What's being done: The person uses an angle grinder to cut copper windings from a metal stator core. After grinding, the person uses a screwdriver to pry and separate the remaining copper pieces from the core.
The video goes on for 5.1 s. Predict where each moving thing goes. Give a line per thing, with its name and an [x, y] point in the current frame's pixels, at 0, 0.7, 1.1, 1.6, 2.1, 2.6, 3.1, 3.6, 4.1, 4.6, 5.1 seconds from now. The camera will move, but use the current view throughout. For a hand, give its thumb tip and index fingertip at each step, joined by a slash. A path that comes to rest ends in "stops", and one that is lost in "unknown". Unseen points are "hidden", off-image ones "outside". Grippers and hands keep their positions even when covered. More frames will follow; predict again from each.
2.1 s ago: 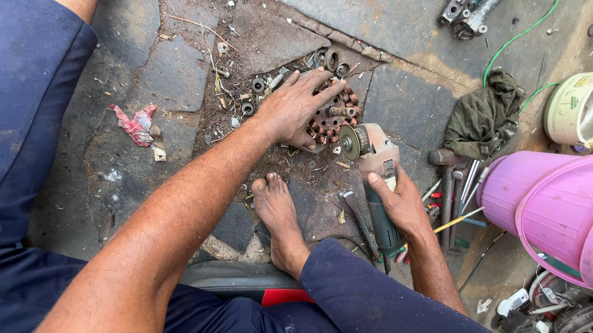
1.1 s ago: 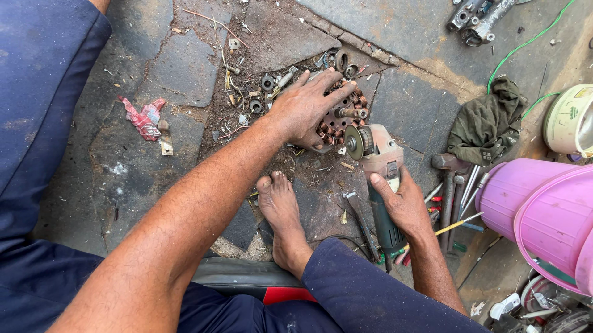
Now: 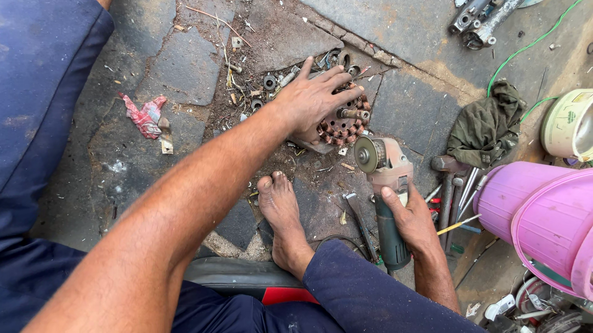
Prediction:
angle grinder: [388, 193] [387, 184] [385, 181] [385, 181] [384, 182] [385, 190] [391, 187] [389, 182] [387, 182] [386, 180] [385, 185]
left hand: [309, 149]/[360, 89] [316, 148]/[355, 86] [316, 148]/[356, 86] [317, 148]/[352, 81] [320, 151]/[350, 79] [321, 151]/[352, 79] [320, 153]/[355, 77] [318, 153]/[352, 81] stops
right hand: [385, 188]/[392, 178] [379, 178]/[392, 166] [377, 175]/[388, 165] [376, 176]/[390, 164] [373, 176]/[390, 165] [375, 183]/[390, 174] [384, 183]/[392, 171] [379, 177]/[397, 163] [379, 176]/[392, 164] [375, 174]/[389, 163] [375, 181]/[392, 173]

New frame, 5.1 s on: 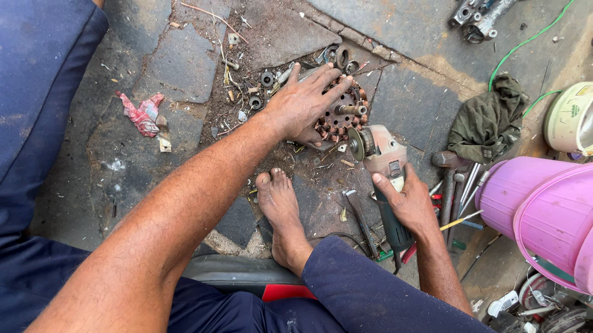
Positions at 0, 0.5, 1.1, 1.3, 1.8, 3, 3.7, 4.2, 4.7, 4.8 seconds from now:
angle grinder: [386, 181] [397, 187] [391, 181] [390, 182] [387, 181] [382, 180] [390, 194] [389, 181] stops
left hand: [315, 149]/[351, 77] [302, 145]/[358, 79] [322, 144]/[362, 86] [317, 144]/[362, 86] [323, 141]/[359, 78] [323, 143]/[353, 76] [316, 146]/[359, 80] [321, 148]/[359, 89] [316, 146]/[362, 82] [316, 145]/[360, 79]
right hand: [376, 178]/[394, 169] [392, 182]/[398, 170] [384, 175]/[396, 164] [382, 176]/[391, 163] [378, 176]/[389, 163] [371, 175]/[386, 165] [383, 189]/[394, 176] [382, 177]/[392, 164] [377, 180]/[388, 164] [377, 179]/[387, 165]

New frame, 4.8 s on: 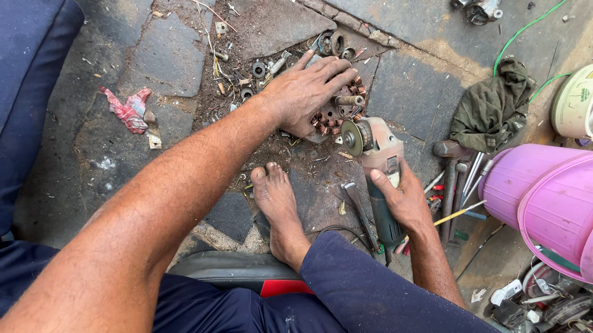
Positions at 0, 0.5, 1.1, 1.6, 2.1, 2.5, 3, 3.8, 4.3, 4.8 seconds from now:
left hand: [309, 138]/[353, 68] [307, 143]/[351, 65] [307, 143]/[351, 65] [305, 139]/[350, 66] [307, 143]/[348, 63] [327, 144]/[346, 84] [313, 135]/[336, 85] stops
right hand: [372, 173]/[384, 157] [368, 171]/[384, 157] [366, 170]/[382, 158] [362, 173]/[380, 162] [371, 179]/[391, 169] [382, 177]/[391, 165] [374, 178]/[389, 162] [369, 172]/[386, 158] [367, 172]/[389, 159] [364, 174]/[384, 161]

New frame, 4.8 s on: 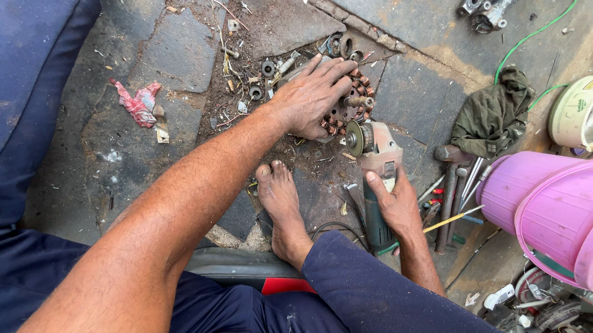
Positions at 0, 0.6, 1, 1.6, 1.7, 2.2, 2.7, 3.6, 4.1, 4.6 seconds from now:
left hand: [322, 134]/[347, 85] [320, 134]/[347, 83] [322, 136]/[343, 84] [321, 133]/[348, 90] [316, 133]/[349, 90] [319, 136]/[353, 90] [316, 137]/[350, 67] stops
right hand: [369, 175]/[388, 163] [368, 177]/[388, 167] [384, 178]/[385, 174] [385, 178]/[390, 168] [383, 179]/[390, 168] [374, 174]/[388, 160] [373, 175]/[391, 161] [370, 175]/[387, 162] [366, 174]/[385, 162] [364, 175]/[384, 165]

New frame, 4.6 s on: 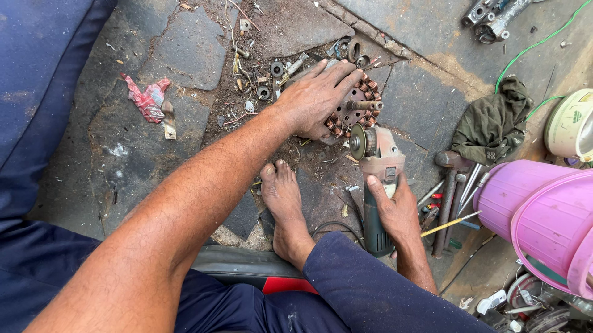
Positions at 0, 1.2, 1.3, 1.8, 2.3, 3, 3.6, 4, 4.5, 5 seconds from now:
angle grinder: [380, 184] [392, 186] [391, 186] [385, 184] [384, 181] [383, 181] [381, 184] [379, 185] [383, 194] [393, 191]
left hand: [320, 138]/[358, 70] [333, 140]/[359, 92] [328, 139]/[357, 94] [326, 137]/[357, 80] [325, 138]/[344, 86] [327, 139]/[344, 84] [324, 138]/[342, 85] [323, 138]/[343, 83] [328, 140]/[344, 82] [334, 142]/[356, 93]
right hand: [369, 179]/[388, 169] [390, 179]/[394, 172] [389, 180]/[396, 171] [380, 180]/[394, 168] [378, 176]/[394, 165] [376, 176]/[394, 165] [372, 178]/[389, 165] [370, 180]/[385, 169] [382, 188]/[383, 183] [395, 185]/[391, 183]

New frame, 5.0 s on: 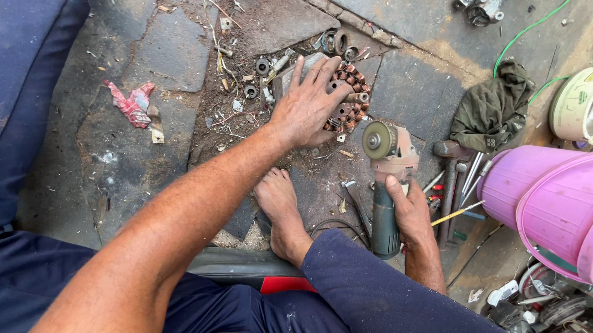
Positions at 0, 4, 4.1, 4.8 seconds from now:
angle grinder: [389, 185] hidden hidden [490, 314]
round stator with copper windings: [341, 98] [401, 86] stops
olive green rag: [490, 108] [490, 108] [490, 108] [500, 85]
right hand: [391, 179]/[387, 176] [455, 238]/[468, 236] [451, 223]/[464, 221] [502, 111]/[520, 123]

